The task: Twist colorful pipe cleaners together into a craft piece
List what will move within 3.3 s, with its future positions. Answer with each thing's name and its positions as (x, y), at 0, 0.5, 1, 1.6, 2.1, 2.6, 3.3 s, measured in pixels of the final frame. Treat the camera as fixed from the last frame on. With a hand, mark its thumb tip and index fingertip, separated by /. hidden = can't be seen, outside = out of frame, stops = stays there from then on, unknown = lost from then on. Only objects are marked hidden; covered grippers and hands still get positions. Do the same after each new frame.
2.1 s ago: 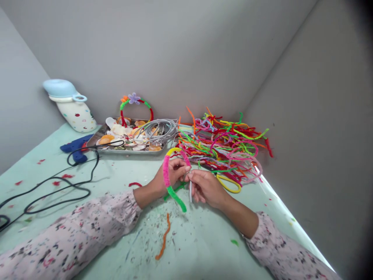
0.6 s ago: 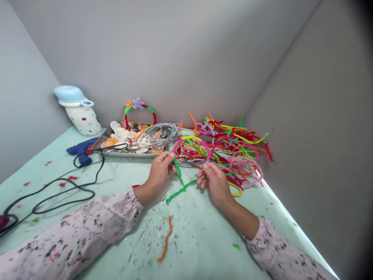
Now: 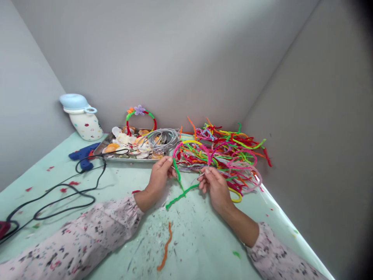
pink, yellow and green wrapped headband: (192, 142) (188, 136) (187, 137) (188, 139) (189, 139) (190, 143) (187, 150)
long green pipe cleaner: (194, 187) (194, 187) (207, 184) (203, 181) (275, 143) (255, 150) (236, 157)
left hand: (175, 159)/(176, 165) (177, 158)/(178, 162) (176, 160)/(177, 162) (177, 160)/(177, 163) (177, 160)/(178, 163) (178, 161)/(178, 166) (202, 197)/(201, 201)
right hand: (205, 169)/(201, 172) (219, 160)/(212, 162) (190, 193)/(184, 193) (204, 185)/(196, 186) (252, 153)/(249, 146) unknown

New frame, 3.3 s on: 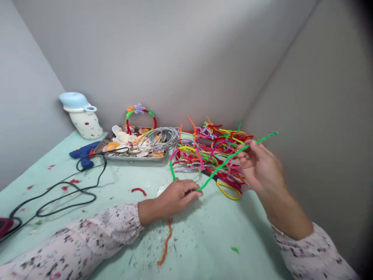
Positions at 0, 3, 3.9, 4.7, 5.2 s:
long green pipe cleaner: (235, 154) (233, 154) (238, 153) (271, 173) (268, 193)
left hand: (201, 194)/(200, 198) (177, 162)/(179, 170) (174, 163)/(176, 169) (194, 178)/(195, 188) (179, 162)/(183, 169)
right hand: (250, 140)/(247, 143) (287, 142)/(282, 146) (313, 134)/(311, 145) (199, 176)/(198, 176) (212, 168)/(210, 169)

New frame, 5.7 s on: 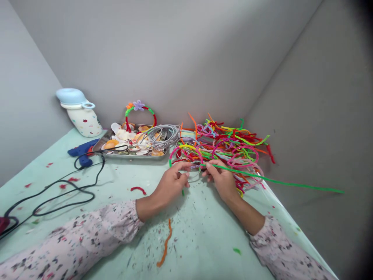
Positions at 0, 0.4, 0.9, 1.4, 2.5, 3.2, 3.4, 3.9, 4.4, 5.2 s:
pink, yellow and green wrapped headband: (186, 146) (186, 149) (186, 148) (189, 150) (192, 151) (205, 157) stops
long green pipe cleaner: (271, 180) (261, 179) (268, 200) (258, 223) (252, 229) (234, 229) (225, 233) (192, 235) (195, 235) (181, 234)
left hand: (190, 173)/(194, 166) (196, 181)/(199, 175) (192, 177)/(195, 176) (195, 178)/(191, 173) (196, 179)/(196, 175) (196, 176)/(197, 174) (194, 174)/(196, 173) (193, 175)/(196, 173) (194, 175)/(192, 171) (195, 176)/(195, 178)
right hand: (208, 163)/(207, 165) (204, 171)/(202, 171) (208, 175)/(207, 174) (202, 179)/(202, 178) (201, 181)/(200, 180) (201, 182)/(199, 181) (201, 184)/(196, 184) stops

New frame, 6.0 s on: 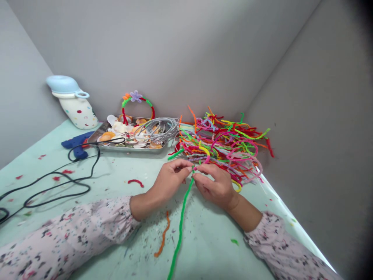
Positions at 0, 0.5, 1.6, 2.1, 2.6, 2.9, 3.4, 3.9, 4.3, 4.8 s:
long green pipe cleaner: (181, 226) (180, 226) (194, 228) (191, 229) (189, 229) (184, 229) (185, 229) stops
left hand: (193, 169)/(195, 168) (194, 168)/(195, 169) (191, 170)/(196, 171) (191, 165)/(190, 174) (193, 168)/(185, 178) (194, 168)/(186, 178) stops

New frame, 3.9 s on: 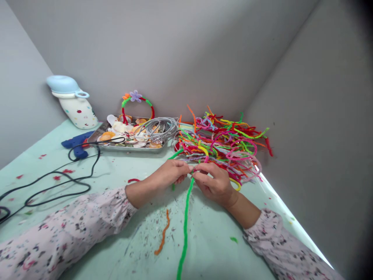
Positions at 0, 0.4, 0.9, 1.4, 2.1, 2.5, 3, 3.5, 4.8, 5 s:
long green pipe cleaner: (185, 227) (187, 227) (188, 227) (192, 225) (191, 226) (193, 226) (203, 225) (202, 225) (254, 216) (264, 184)

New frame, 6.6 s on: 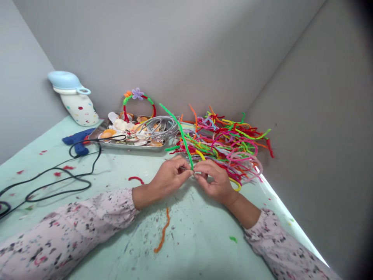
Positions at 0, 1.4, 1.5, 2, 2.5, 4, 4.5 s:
long green pipe cleaner: (180, 128) (192, 130) (190, 130) (186, 138) stops
left hand: (191, 171)/(189, 174) (191, 170)/(193, 170) (190, 170)/(193, 170) (190, 170)/(192, 171) (189, 170)/(191, 173) (191, 172)/(195, 171) (192, 171)/(195, 163)
right hand: (198, 176)/(194, 172) (200, 173)/(194, 169) (199, 172)/(194, 169) (198, 173)/(194, 169) (195, 175)/(193, 170) (196, 174)/(195, 173) (204, 168)/(202, 168)

